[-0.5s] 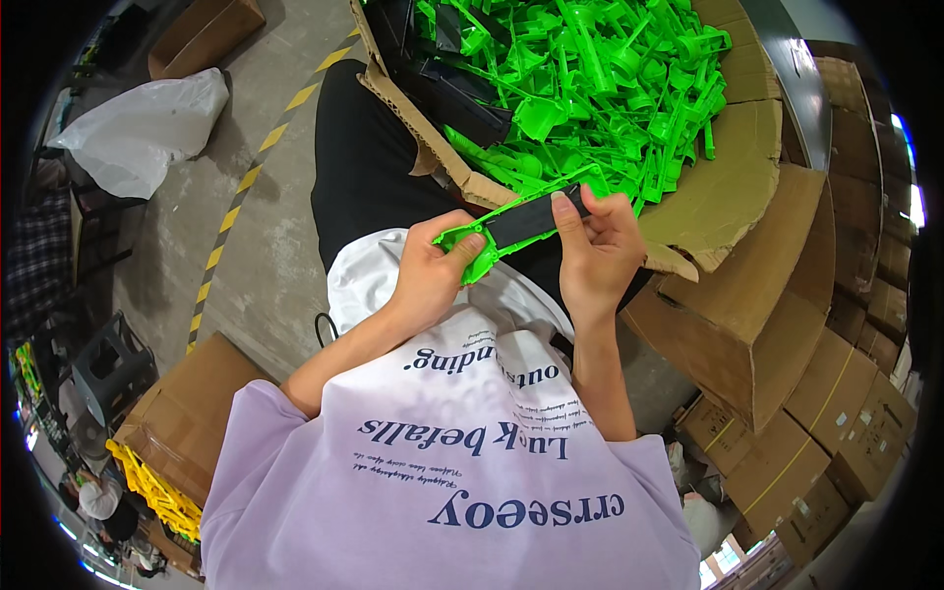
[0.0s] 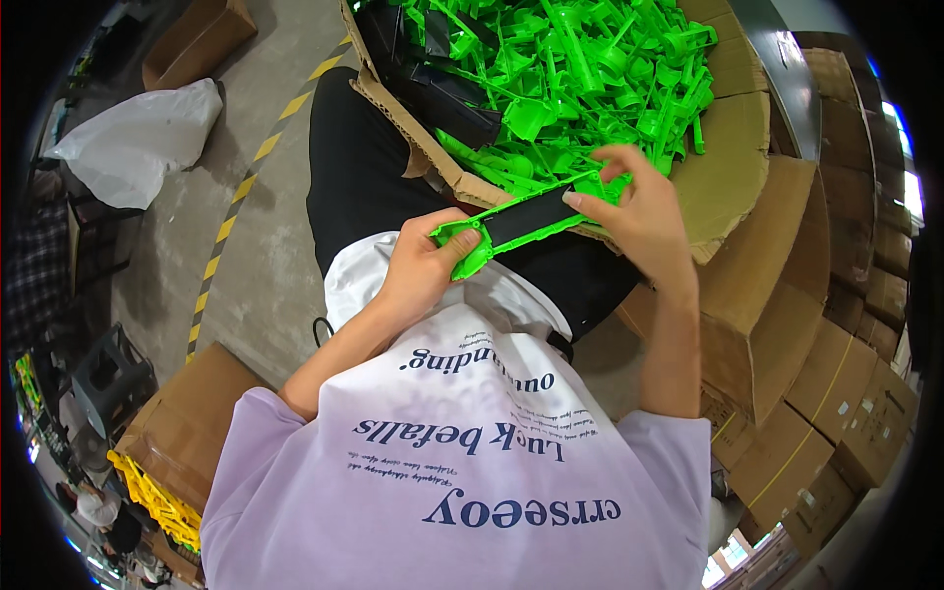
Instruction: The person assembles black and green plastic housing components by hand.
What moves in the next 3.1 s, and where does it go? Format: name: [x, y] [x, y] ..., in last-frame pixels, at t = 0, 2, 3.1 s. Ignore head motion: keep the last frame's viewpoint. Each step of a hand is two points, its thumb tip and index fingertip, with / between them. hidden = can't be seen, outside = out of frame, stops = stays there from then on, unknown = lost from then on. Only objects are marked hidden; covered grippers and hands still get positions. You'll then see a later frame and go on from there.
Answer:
green plastic housing with black insert: [528, 220] [528, 264] [533, 272]
left hand: [480, 230]/[483, 241] [485, 272]/[479, 275] [488, 278]/[474, 285]
right hand: [585, 185]/[605, 176] [576, 245]/[580, 190] [592, 269]/[578, 235]

